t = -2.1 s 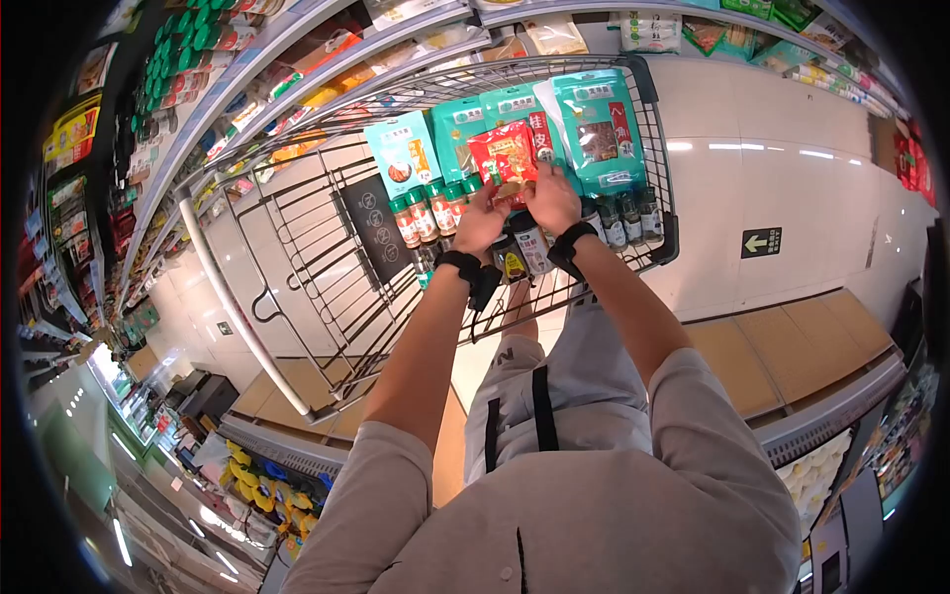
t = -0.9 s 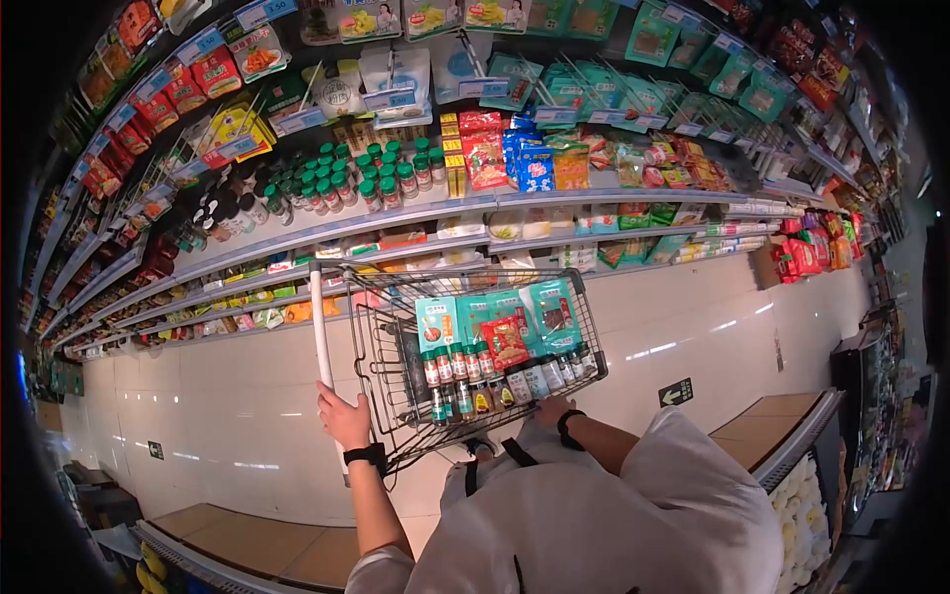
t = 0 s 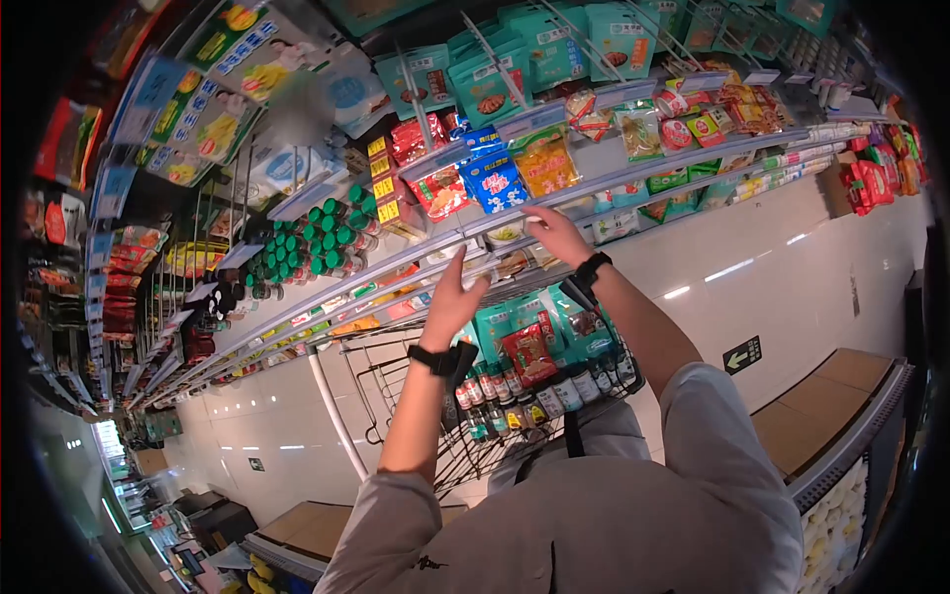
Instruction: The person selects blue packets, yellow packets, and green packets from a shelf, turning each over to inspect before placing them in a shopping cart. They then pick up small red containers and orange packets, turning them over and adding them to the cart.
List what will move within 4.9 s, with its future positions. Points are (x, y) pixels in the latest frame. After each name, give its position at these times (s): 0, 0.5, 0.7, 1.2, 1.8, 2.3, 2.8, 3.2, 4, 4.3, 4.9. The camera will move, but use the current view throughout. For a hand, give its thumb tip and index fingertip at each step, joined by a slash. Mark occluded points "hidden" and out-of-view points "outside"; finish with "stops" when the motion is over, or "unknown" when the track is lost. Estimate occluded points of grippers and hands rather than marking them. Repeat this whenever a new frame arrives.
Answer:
blue vegetable packet: (497, 184) (493, 180) (494, 196) (476, 363) (398, 525) (426, 566) (578, 506) (647, 472) (636, 438) (648, 432) (658, 457)
blue vegetable packet: hidden hidden hidden (439, 351) (466, 503) (509, 541) (658, 488) (715, 434) (738, 384) (759, 386) (769, 380)
left hand: (485, 278)/(460, 249) (498, 199)/(481, 196) (493, 203)/(475, 200) (454, 369)/(462, 356) (391, 533)/(389, 507) (422, 574)/(410, 554) (568, 518)/(560, 493) (640, 491)/(617, 461) (637, 433)/(634, 406) (635, 443)/(661, 391) (629, 475)/(677, 401)
right hand: (529, 225)/(525, 212) (515, 198)/(521, 184) (507, 206)/(514, 185) (488, 376)/(485, 352) (482, 518)/(471, 490) (522, 555)/(512, 525) (669, 501)/(660, 463) (729, 449)/(711, 406) (754, 375)/(737, 356) (782, 391)/(756, 324) (803, 349)/(761, 346)

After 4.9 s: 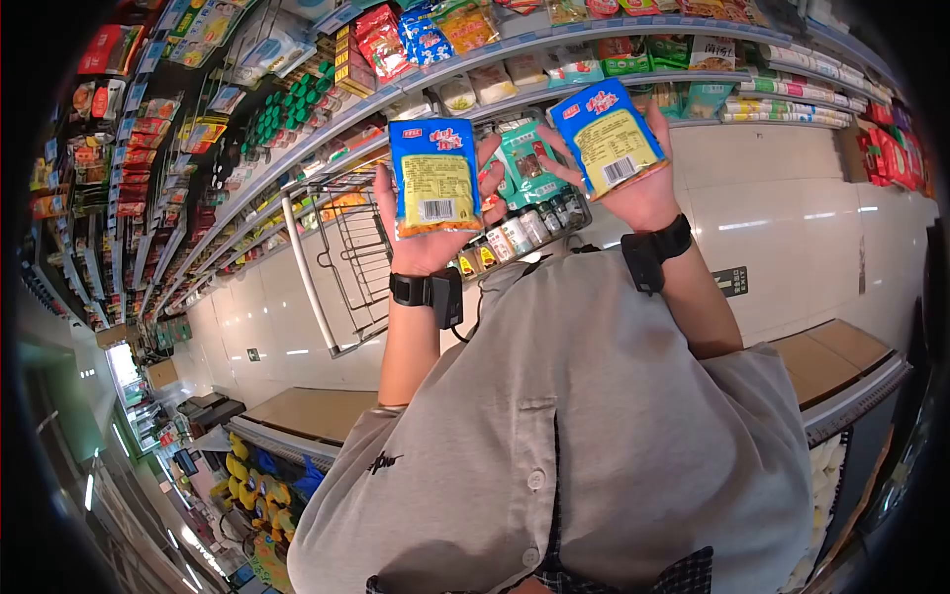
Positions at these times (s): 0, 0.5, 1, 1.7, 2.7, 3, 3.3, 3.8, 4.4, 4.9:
blue vegetable packet: (435, 175) (446, 187) (439, 172) (387, 201) (312, 297) (311, 291) (314, 280) (349, 268) hidden hidden
blue vegetable packet: (606, 137) (613, 159) (572, 139) (490, 154) (333, 262) (300, 295) (317, 302) (369, 251) (491, 186) (513, 177)
left hand: (380, 164)/(469, 134) (400, 222)/(487, 150) (390, 165)/(469, 127) (369, 233)/(379, 204) (302, 306)/(313, 295) (303, 297)/(312, 282) (320, 296)/(331, 285) (347, 273)/(357, 263) (467, 193)/(455, 189) (513, 198)/(501, 193)
right hand: (646, 102)/(578, 92) (668, 171)/(560, 133) (614, 110)/(559, 112) (524, 148)/(508, 132) (342, 251)/(346, 245) (308, 294)/(314, 293) (325, 303)/(324, 274) (379, 261)/(383, 239) (499, 197)/(500, 187) (525, 200)/(527, 178)

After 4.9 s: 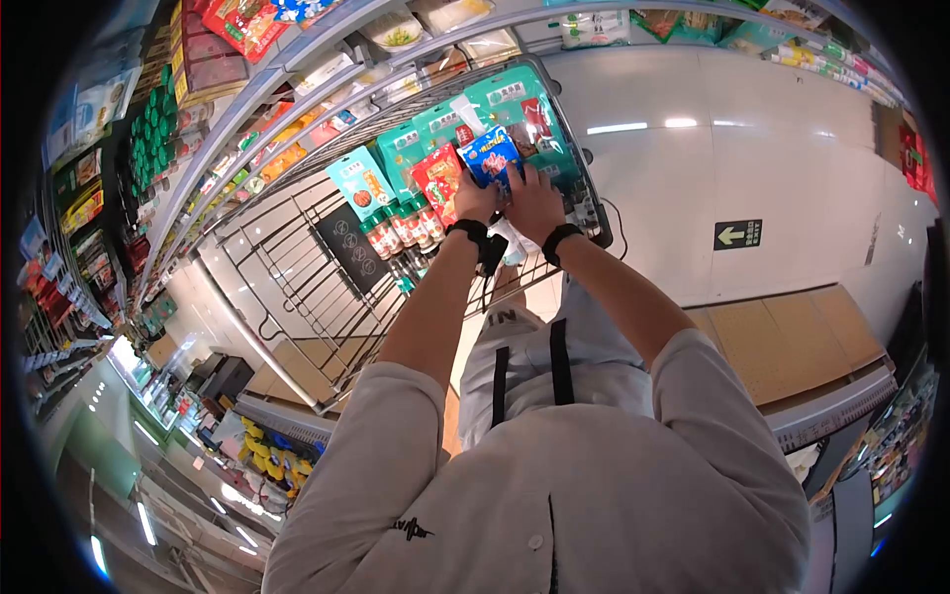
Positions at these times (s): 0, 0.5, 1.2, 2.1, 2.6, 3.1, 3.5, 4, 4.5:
blue vegetable packet: (491, 156) (488, 156) (488, 175) stops
blue vegetable packet: (301, 7) (301, 7) outside (355, 339) outside outside outside (375, 589) (309, 487)
left hand: (494, 184)/(474, 173) (441, 181)/(448, 168) (273, 9)/(258, 6) (325, 397)/(334, 354) outside outside outside outside (282, 515)/(289, 493)
right hand: (512, 204)/(514, 168) (454, 203)/(452, 192) (286, 27)/(311, 5) (345, 378)/(336, 331) unknown

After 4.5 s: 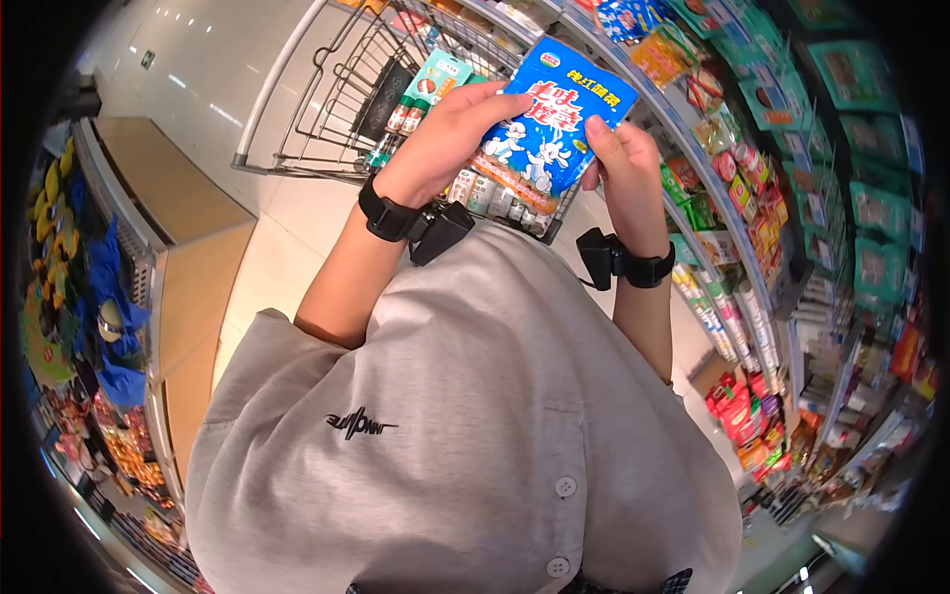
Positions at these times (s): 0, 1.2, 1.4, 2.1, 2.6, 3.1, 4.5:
blue vegetable packet: (552, 122) (499, 63) (513, 68) (546, 123) (602, 203) (627, 263) (520, 176)
left hand: (524, 98)/(539, 104) (440, 43)/(463, 52) (472, 65)/(484, 63) (500, 134)/(507, 83) (577, 233)/(581, 206) (629, 295)/(620, 297) (531, 164)/(527, 168)
right hand: (590, 122)/(573, 135) (499, 89)/(496, 85) (513, 85)/(526, 70) (565, 120)/(551, 106) (640, 240)/(623, 216) (676, 309)/(657, 284) (541, 173)/(544, 167)

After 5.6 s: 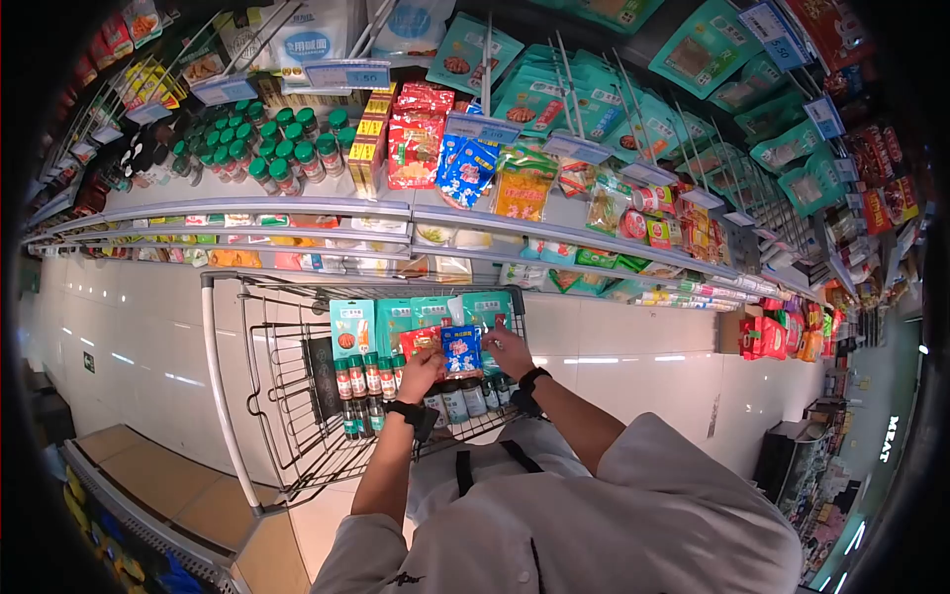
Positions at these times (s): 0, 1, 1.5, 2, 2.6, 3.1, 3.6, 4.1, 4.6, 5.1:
yellow radish packet with green top: hidden hidden hidden (555, 207) (480, 444) (443, 490) (439, 501) (450, 488) (438, 464) (449, 471)
yellow radish packet with green top: hidden hidden hidden (557, 205) (508, 422) (481, 483) (484, 488) (505, 475) (482, 458) (509, 460)
yellow radish packet with green top: (522, 187) (527, 190) (532, 196) (562, 202) (535, 422) (542, 466) (531, 456) (591, 450) (592, 432) (571, 418)
left hand: (437, 353)/(444, 351) (507, 201)/(497, 191) (530, 207)/(518, 189) (530, 214)/(519, 187) (484, 447)/(463, 416) (454, 500)/(398, 459) (469, 505)/(399, 467) (469, 498)/(441, 448) (434, 480)/(437, 447) (468, 477)/(450, 442)
right hand: (489, 345)/(484, 343) (547, 212)/(552, 189) (536, 205)/(538, 190) (559, 222)/(556, 205) (543, 417)/(522, 393) (557, 463)/(544, 424) (547, 451)/(546, 396) (628, 408)/(570, 431) (598, 405)/(541, 404) (585, 426)/(541, 422)

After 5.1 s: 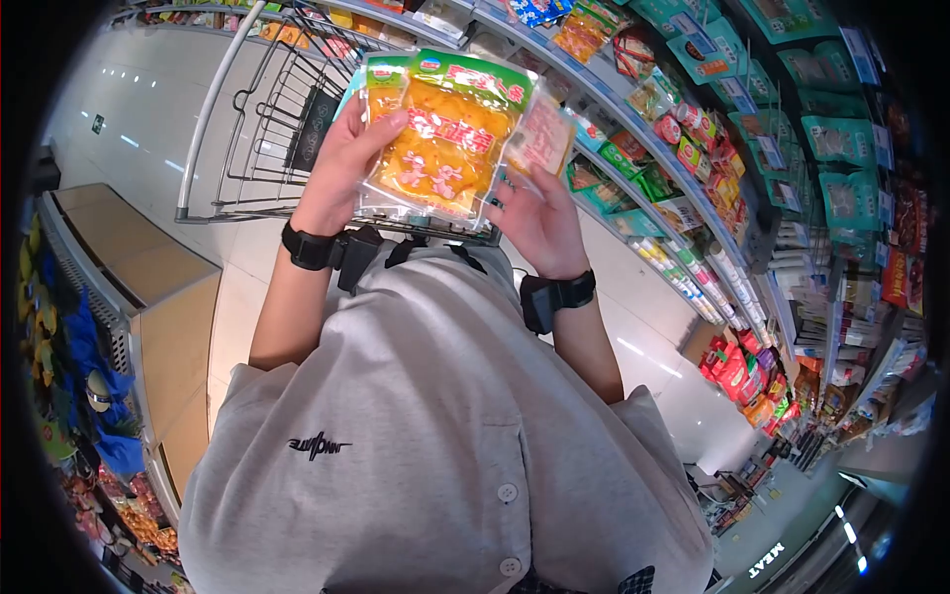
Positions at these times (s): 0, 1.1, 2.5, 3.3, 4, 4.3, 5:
yellow radish packet with green top: (384, 111) (399, 158) (411, 122) (408, 130) (413, 123) stops
yellow radish packet with green top: (451, 138) (450, 112) (468, 150) (465, 136) (426, 128) (437, 133) (551, 165)
yellow radish packet with green top: (539, 137) (463, 104) (522, 132) (525, 131) (483, 141) (491, 157) (474, 152)
left hand: (400, 113)/(405, 90) (417, 130)/(432, 124) (403, 107)/(403, 91) (375, 104)/(453, 96) (427, 125)/(459, 116) (442, 130)/(459, 123) (442, 130)/(455, 120)
right hand: (549, 158)/(504, 140) (445, 164)/(437, 147) (529, 180)/(514, 167) (526, 180)/(516, 164) (492, 200)/(493, 169) (507, 170)/(505, 154) (549, 168)/(551, 141)

